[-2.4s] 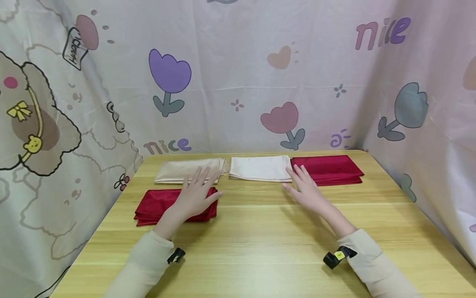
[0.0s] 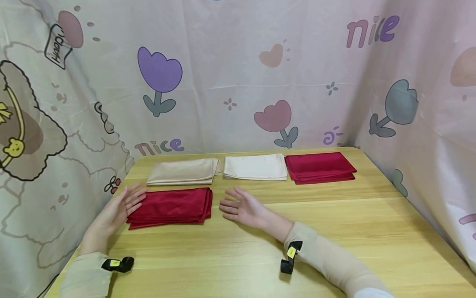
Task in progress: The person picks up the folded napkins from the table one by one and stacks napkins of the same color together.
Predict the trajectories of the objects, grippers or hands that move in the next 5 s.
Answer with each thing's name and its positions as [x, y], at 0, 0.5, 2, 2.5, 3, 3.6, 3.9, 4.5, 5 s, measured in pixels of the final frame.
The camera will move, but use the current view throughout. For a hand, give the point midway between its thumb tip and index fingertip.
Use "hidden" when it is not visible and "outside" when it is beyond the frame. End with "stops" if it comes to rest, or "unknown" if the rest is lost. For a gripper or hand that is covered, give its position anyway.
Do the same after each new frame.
left hand: [126, 187] [117, 190] [113, 193] [118, 193] unknown
right hand: [225, 191] [218, 192] [212, 191] [211, 190] [207, 190] [202, 189] [198, 188] [187, 201] [189, 201]

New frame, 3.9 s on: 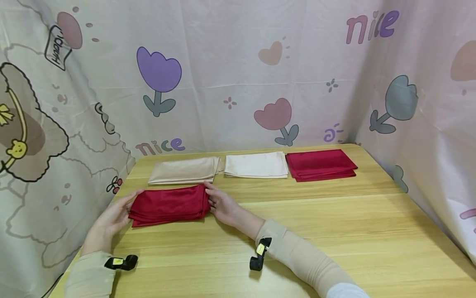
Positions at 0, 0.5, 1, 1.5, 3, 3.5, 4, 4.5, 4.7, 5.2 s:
folded red napkin: [170, 204] [170, 205] [171, 205] [171, 203] [174, 196] [178, 194] [184, 193] [191, 192] [194, 192] [202, 192]
right hand: [199, 187] [189, 200] [191, 200] [191, 199] [194, 194] [200, 192] [208, 190] [215, 190] [218, 189] [226, 189]

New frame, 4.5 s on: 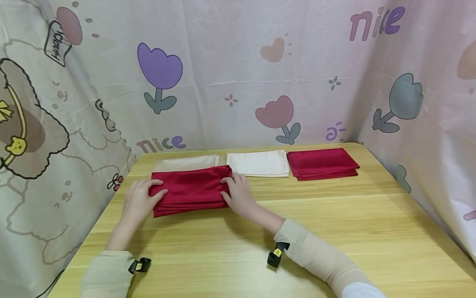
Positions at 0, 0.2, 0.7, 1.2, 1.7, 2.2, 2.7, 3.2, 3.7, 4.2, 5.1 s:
folded red napkin: [192, 190] [195, 190] [203, 191] [211, 191] [220, 192] [228, 190] [238, 188] [248, 186] [257, 185] [265, 185] [278, 184]
left hand: [157, 189] [160, 188] [167, 187] [175, 189] [185, 192] [194, 191] [204, 190] [214, 188] [224, 187] [232, 187] [246, 186]
right hand: [215, 188] [219, 188] [227, 188] [236, 188] [245, 187] [252, 187] [262, 186] [272, 184] [282, 184] [291, 184] [305, 183]

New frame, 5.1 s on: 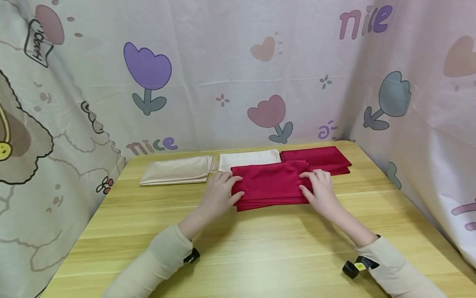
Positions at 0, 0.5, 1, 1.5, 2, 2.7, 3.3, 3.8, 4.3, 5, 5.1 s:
folded red napkin: [271, 185] [278, 182] [284, 180] [288, 176] [292, 172] [298, 168] [303, 166] [309, 163] [314, 160] [318, 157] [318, 158]
left hand: [238, 188] [245, 185] [250, 183] [255, 178] [259, 175] [265, 170] [270, 167] [276, 163] [282, 160] [286, 159] [287, 159]
right hand: [298, 183] [305, 181] [309, 178] [314, 174] [317, 172] [323, 167] [328, 164] [334, 161] [339, 159] [343, 155] [343, 154]

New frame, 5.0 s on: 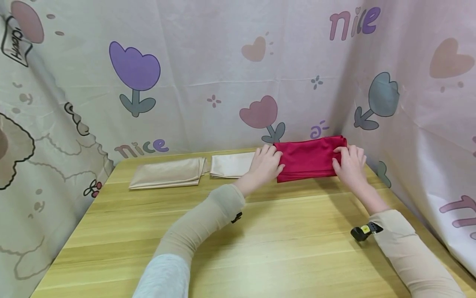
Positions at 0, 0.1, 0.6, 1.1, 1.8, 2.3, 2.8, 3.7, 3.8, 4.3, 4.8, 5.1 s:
right hand: [334, 155] [334, 155] [337, 153] [338, 152] [337, 153] [335, 153] [334, 154] [329, 156] [329, 156] [325, 158] stops

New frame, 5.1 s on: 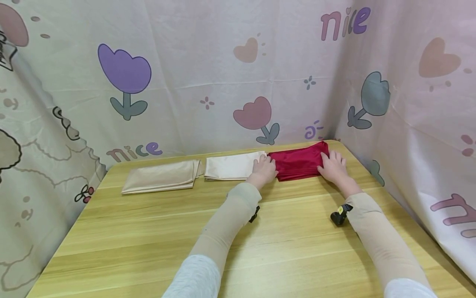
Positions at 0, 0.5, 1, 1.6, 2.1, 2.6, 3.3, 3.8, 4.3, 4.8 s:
left hand: [273, 167] [272, 167] [271, 168] [271, 173] [264, 174] [257, 174] unknown
right hand: [318, 160] [319, 160] [322, 162] [326, 163] [325, 161] [319, 157] [301, 153] unknown

